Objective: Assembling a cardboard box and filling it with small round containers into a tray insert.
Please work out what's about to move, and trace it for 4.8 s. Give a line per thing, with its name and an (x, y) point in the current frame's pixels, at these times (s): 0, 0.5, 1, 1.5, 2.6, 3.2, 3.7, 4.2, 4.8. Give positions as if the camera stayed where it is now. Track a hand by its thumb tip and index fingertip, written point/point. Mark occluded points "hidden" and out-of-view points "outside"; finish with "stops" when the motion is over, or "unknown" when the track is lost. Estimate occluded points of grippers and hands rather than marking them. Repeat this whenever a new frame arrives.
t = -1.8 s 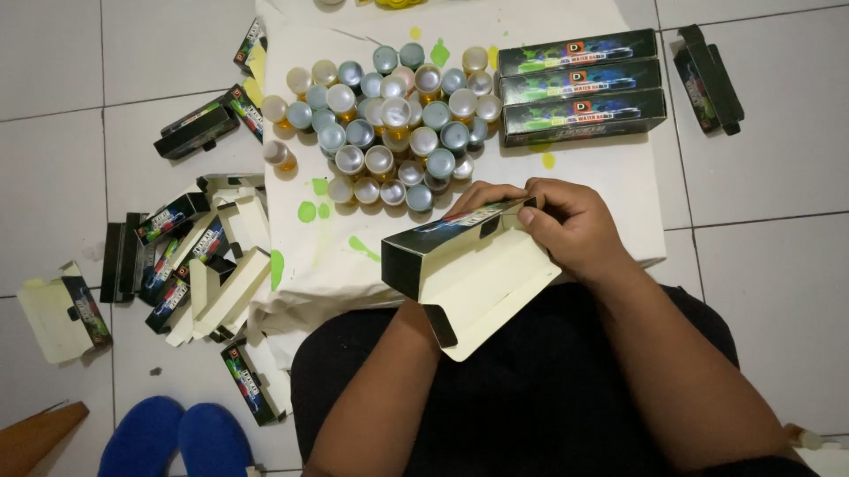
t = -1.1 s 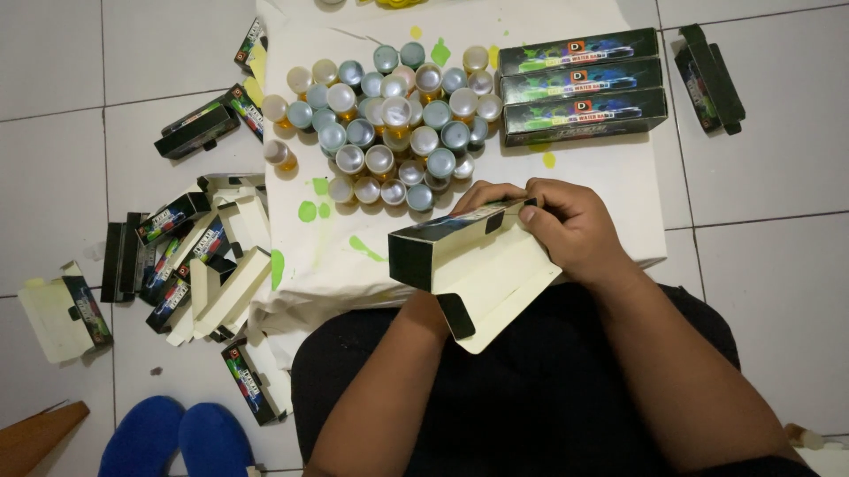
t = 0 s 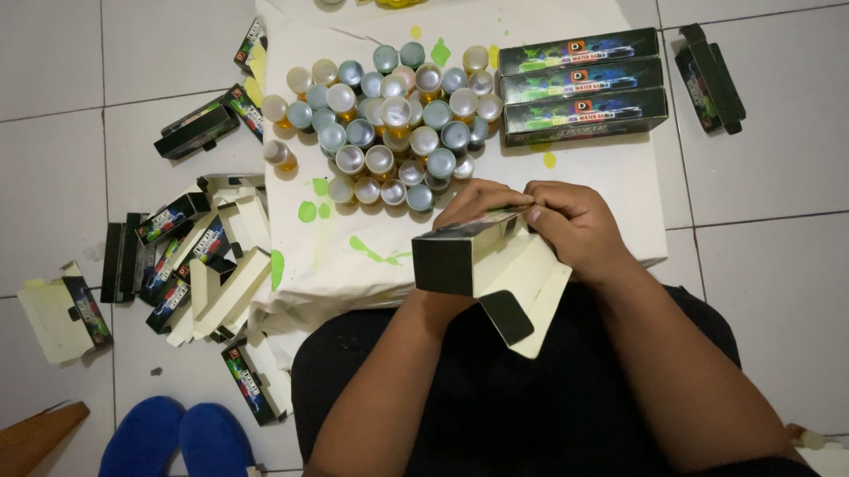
open black printed cardboard box: (484, 265) (487, 256) (493, 229) (485, 243) (477, 244) (471, 255) (448, 252) (435, 202) (451, 208)
left hand: (529, 235)/(538, 200) (514, 226)/(540, 205) (519, 249)/(509, 232) (539, 225)/(519, 206) (527, 242)/(525, 202) (522, 237)/(528, 190) (507, 211)/(501, 177) (513, 207)/(498, 178) (533, 223)/(509, 179)
right hand: (525, 210)/(551, 241) (527, 210)/(546, 239) (528, 200)/(541, 233) (532, 202)/(538, 232) (531, 199)/(544, 232) (528, 202)/(545, 235) (547, 208)/(536, 188) (520, 223)/(518, 192) (537, 196)/(533, 194)

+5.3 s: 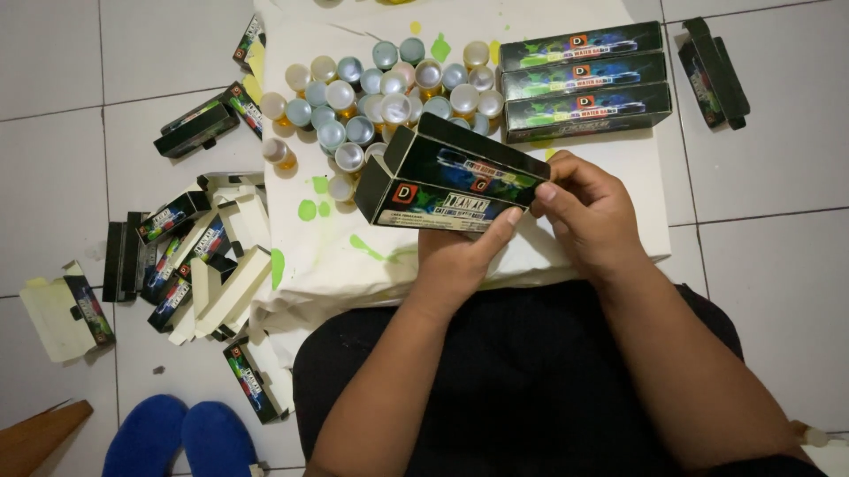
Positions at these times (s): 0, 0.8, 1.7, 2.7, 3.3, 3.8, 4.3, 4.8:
open black printed cardboard box: (451, 179) (442, 213) (466, 185) (564, 217) (557, 220) (552, 224) (555, 197) (510, 178)
left hand: (536, 224)/(487, 186) (526, 223)/(487, 188) (528, 230)/(493, 195) (540, 262)/(543, 205) (535, 260)/(542, 206) (533, 260)/(540, 208) (553, 251)/(534, 213) (541, 231)/(511, 200)
right hand: (539, 187)/(540, 191) (528, 198)/(520, 179) (526, 205)/(527, 192) (618, 227)/(687, 186) (615, 232)/(628, 221) (614, 238)/(625, 231) (591, 217)/(578, 189) (534, 219)/(545, 213)

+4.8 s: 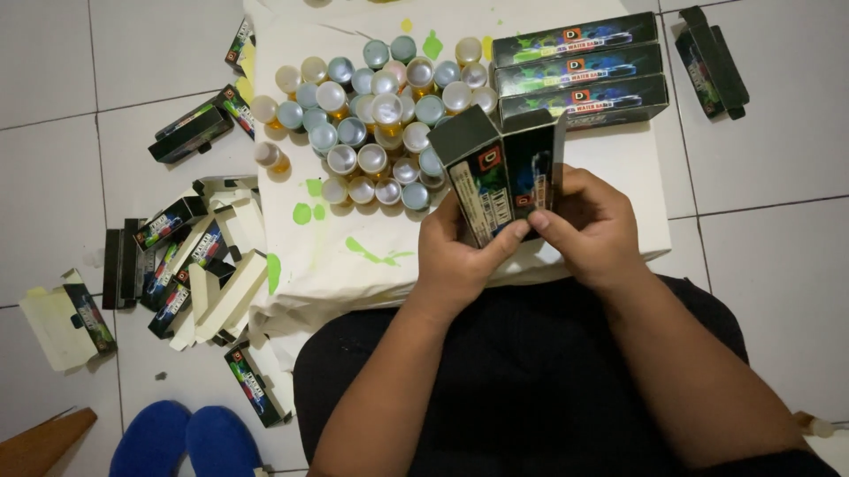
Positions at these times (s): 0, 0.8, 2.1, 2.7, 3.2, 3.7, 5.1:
open black printed cardboard box: (499, 175) (497, 201) (465, 177) (460, 190) (450, 165) (447, 158) (639, 241)
left hand: (532, 230)/(501, 198) (524, 218)/(509, 189) (520, 239)/(495, 195) (519, 233)/(497, 199) (514, 236)/(492, 202) (478, 214)/(476, 180) (563, 299)/(538, 187)
right hand: (524, 217)/(536, 211) (540, 195)/(557, 191) (525, 204)/(523, 181) (525, 207)/(524, 179) (516, 214)/(515, 181) (502, 234)/(505, 180) (582, 209)/(563, 164)

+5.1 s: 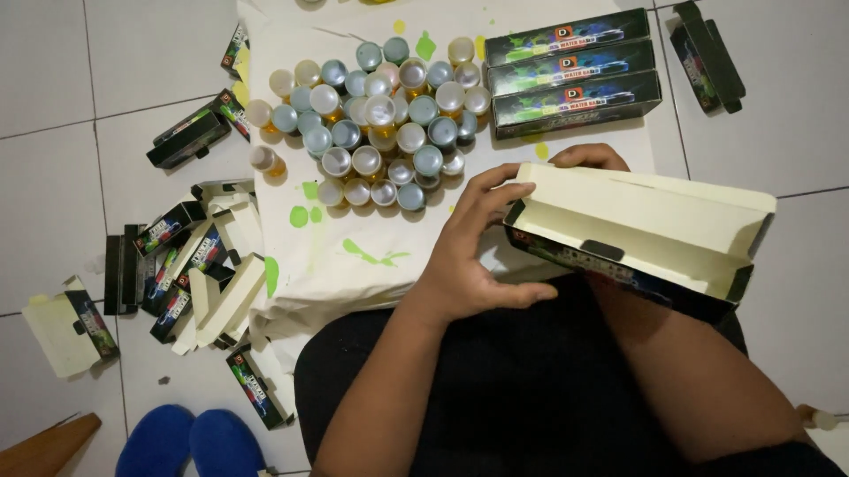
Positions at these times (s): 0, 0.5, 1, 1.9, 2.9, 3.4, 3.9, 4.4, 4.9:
open black printed cardboard box: (634, 238) (579, 207) (536, 185) (559, 212) (468, 238) (469, 232) (474, 222) (480, 213) (480, 213)
small amber container with pearly cap: (336, 160) (336, 160) (336, 160) (336, 160) (336, 160) (337, 163) (401, 215) (423, 224) (422, 226)
left hand: (559, 298)/(531, 186) (531, 249)/(481, 196) (508, 238)/(433, 181) (534, 247)/(504, 215) (344, 188)/(331, 187) (357, 177)/(327, 148) (414, 228)/(390, 199) (437, 236)/(422, 200) (438, 233)/(434, 208)
right hand: (577, 207)/(558, 163) (601, 168)/(567, 141) (602, 176)/(604, 153) (649, 163)/(624, 170) (493, 245)/(498, 205) (490, 246)/(489, 204) (497, 238)/(494, 195) (508, 227)/(506, 186) (506, 227)/(505, 187)

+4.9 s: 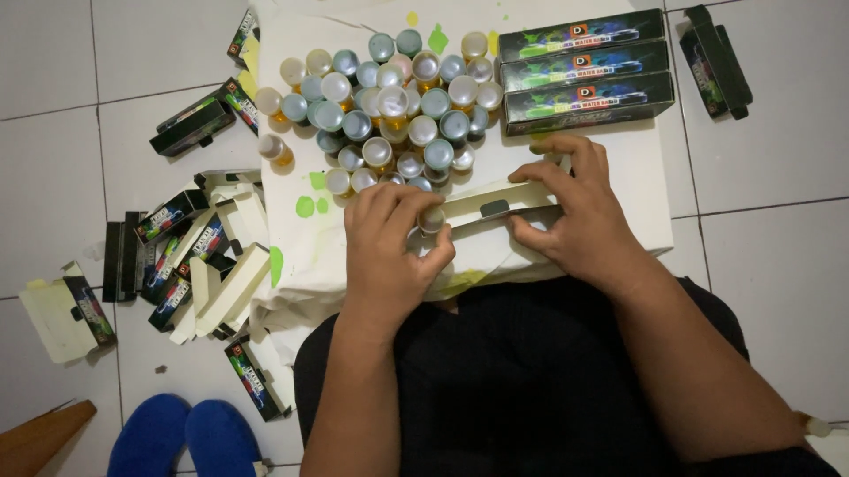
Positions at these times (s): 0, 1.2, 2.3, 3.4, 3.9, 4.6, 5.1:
small amber container with pearly cap: (273, 147) (273, 147) (260, 154) (517, 225) (562, 183) (534, 198) (526, 206)
left hand: (447, 226)/(444, 200) (390, 192)/(381, 186) (296, 181)/(286, 140) (513, 230)/(502, 247) (528, 227)/(527, 206) (506, 227)/(511, 224) (498, 231)/(505, 218)
right hand: (514, 222)/(514, 182) (515, 224)/(513, 182) (512, 224)/(512, 182) (502, 244)/(521, 203) (555, 191)/(567, 163) (516, 210)/(522, 180) (550, 200)/(539, 174)

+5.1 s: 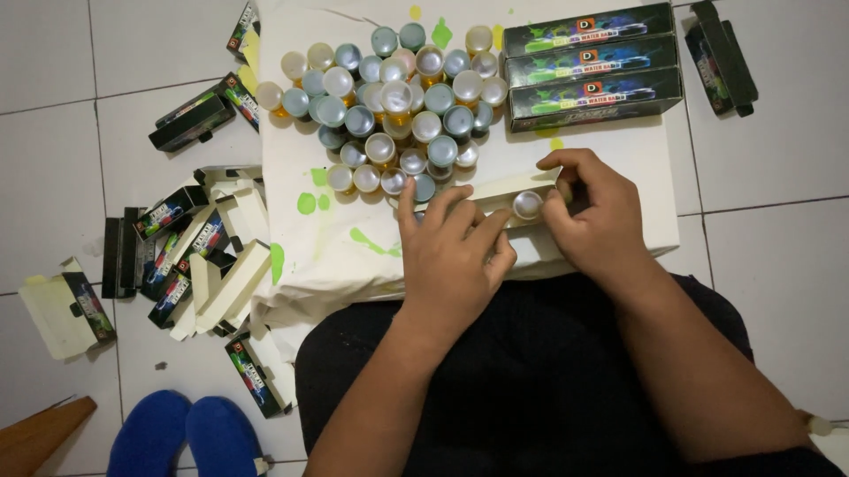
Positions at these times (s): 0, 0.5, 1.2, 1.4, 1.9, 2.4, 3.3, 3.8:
open black printed cardboard box: (486, 208) (485, 209) (484, 209) (483, 209) (484, 210) (483, 208) (509, 205) (498, 209)
small amber container with pearly cap: (419, 219) (419, 219) hidden hidden hidden hidden (458, 230) hidden
small amber container with pearly cap: (528, 204) (535, 203) (538, 200) (539, 200) (537, 198) (537, 197) (568, 180) (556, 193)
left hand: (499, 230)/(506, 217) (506, 232)/(514, 216) (505, 226)/(520, 208) (505, 226)/(517, 212) (507, 217)/(514, 203) (502, 216)/(507, 202) (486, 225)/(481, 190) (463, 224)/(466, 192)
right hand: (553, 198)/(542, 171) (553, 193)/(533, 179) (548, 204)/(534, 183) (562, 201)/(542, 189) (529, 218)/(524, 175) (521, 220)/(517, 184) (554, 199)/(550, 181) (545, 213)/(536, 191)

